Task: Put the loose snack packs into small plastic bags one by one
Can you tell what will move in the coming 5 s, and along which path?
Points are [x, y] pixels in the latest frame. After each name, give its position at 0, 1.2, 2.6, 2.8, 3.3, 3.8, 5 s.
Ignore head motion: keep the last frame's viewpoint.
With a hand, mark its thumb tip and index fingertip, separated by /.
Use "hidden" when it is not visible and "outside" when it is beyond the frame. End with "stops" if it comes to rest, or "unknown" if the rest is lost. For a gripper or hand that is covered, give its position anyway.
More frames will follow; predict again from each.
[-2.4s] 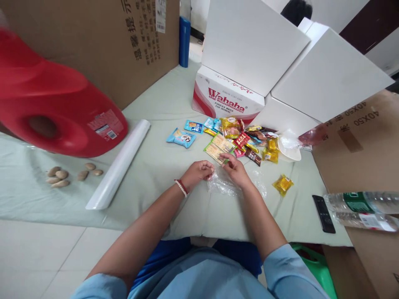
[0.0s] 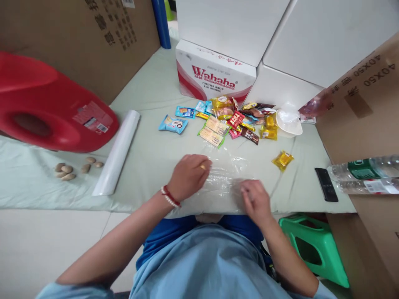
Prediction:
clear plastic wrap sheet: [223, 176] [219, 180] [212, 181] [214, 188] [214, 188] [216, 188] [218, 184]
green-edged cracker pack: [213, 131] [213, 131] [218, 131] [225, 149] [217, 172] [219, 169] [219, 177]
left hand: [207, 168]/[210, 163] [202, 171]/[202, 156] [202, 171]/[201, 156] [203, 170]/[202, 157] [200, 168]/[202, 156] [199, 168]/[201, 155] [184, 214]/[191, 204]
right hand: [243, 192]/[238, 185] [237, 143]/[235, 145] [221, 139]/[222, 131] [226, 156]/[224, 141] [218, 181]/[218, 166] [221, 179]/[221, 166] [240, 221]/[234, 207]

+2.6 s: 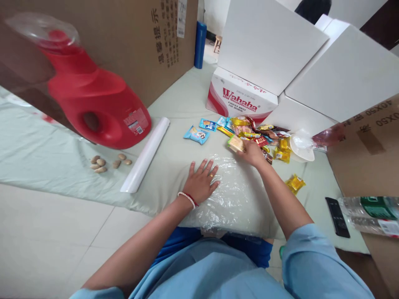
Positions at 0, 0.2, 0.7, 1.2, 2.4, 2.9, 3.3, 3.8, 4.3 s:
clear plastic wrap sheet: [226, 193] [227, 200] [227, 200] [229, 200] [232, 197] [233, 181] [235, 177] [222, 182] [231, 187]
green-edged cracker pack: [236, 145] [243, 164] [231, 184] [234, 182] [233, 190] stops
left hand: [218, 181]/[218, 167] [218, 181]/[219, 167] [216, 178]/[218, 166] [215, 178]/[218, 165] [198, 223]/[207, 213] [203, 178]/[201, 178] [221, 182]/[226, 178] [229, 194]/[235, 191] [226, 210]/[236, 203]
right hand: [238, 152]/[240, 146] [243, 170]/[242, 156] [232, 193]/[232, 179] [234, 192]/[236, 179] [249, 240]/[245, 224] [261, 191]/[255, 189] [246, 170]/[244, 162] [239, 182]/[235, 182] [231, 202]/[224, 197]

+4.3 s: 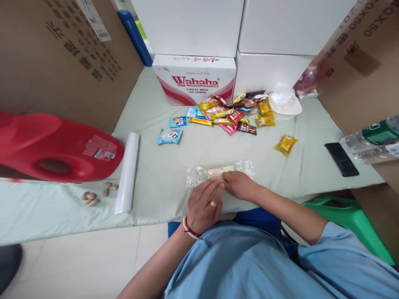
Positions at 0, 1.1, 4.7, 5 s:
clear plastic wrap sheet: hidden hidden [279, 95] [275, 84]
left hand: [215, 197]/[222, 187] [213, 172]/[211, 170] unknown
right hand: [223, 186]/[217, 184] [225, 180]/[215, 169] [283, 86]/[283, 86] [270, 80]/[270, 85]

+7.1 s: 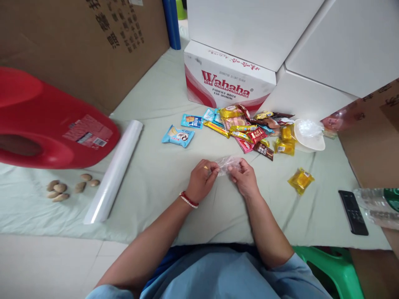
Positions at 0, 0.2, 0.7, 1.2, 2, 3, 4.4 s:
clear plastic wrap sheet: [227, 165] [224, 166] [221, 164] [228, 170] [227, 180] [235, 176] [225, 188]
left hand: [218, 168]/[218, 171] [211, 160]/[207, 163] [210, 157]/[205, 160] [202, 153]/[197, 157] [224, 170]/[209, 150] [204, 161]/[199, 154] [222, 177]/[224, 164]
right hand: [229, 166]/[232, 163] [239, 163]/[241, 163] [231, 165]/[233, 162] [262, 184]/[264, 183] [234, 183]/[236, 185] [275, 179]/[280, 181] [247, 136]/[246, 123]

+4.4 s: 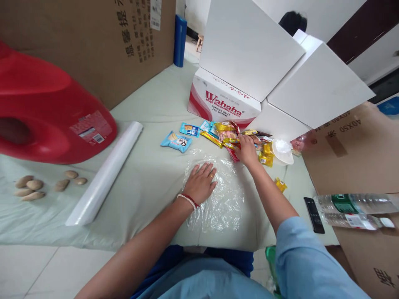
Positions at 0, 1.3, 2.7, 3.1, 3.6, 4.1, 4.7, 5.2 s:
clear plastic wrap sheet: [217, 193] [216, 195] [212, 198] [217, 197] [219, 200] hidden hidden [216, 204]
bunch of yellow snack bars: [212, 139] [216, 144] [215, 182] [221, 185] [225, 184] [221, 185] [246, 177] [214, 190]
left hand: [215, 182]/[217, 170] [215, 182]/[217, 172] [202, 174]/[209, 172] [206, 175]/[212, 168] [209, 187]/[210, 172] unknown
right hand: [238, 148]/[238, 137] [224, 149]/[223, 144] [215, 196]/[218, 177] [225, 194]/[224, 181] [229, 193]/[228, 180] [222, 195]/[222, 181] [244, 184]/[246, 180] [218, 200]/[218, 189]

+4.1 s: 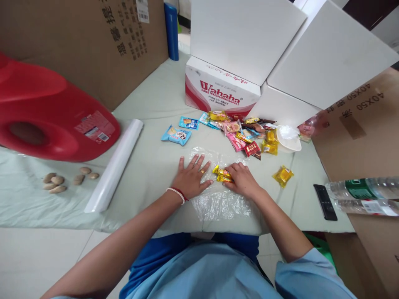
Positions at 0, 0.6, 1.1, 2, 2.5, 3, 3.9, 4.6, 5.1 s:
clear plastic wrap sheet: hidden hidden [218, 193] [216, 188] [222, 187] [222, 177] [218, 175] [210, 182] [211, 184]
bunch of yellow snack bars: [223, 174] [247, 165] [216, 180] [222, 184] [222, 184] [222, 184] [224, 184] [216, 184] [216, 183]
right hand: [224, 184]/[224, 171] [244, 172]/[247, 169] [220, 189]/[219, 178] [238, 225]/[235, 210] [252, 198]/[248, 199] [246, 173]/[244, 175] [225, 160]/[225, 160] [224, 192]/[216, 183] [224, 191]/[217, 183]

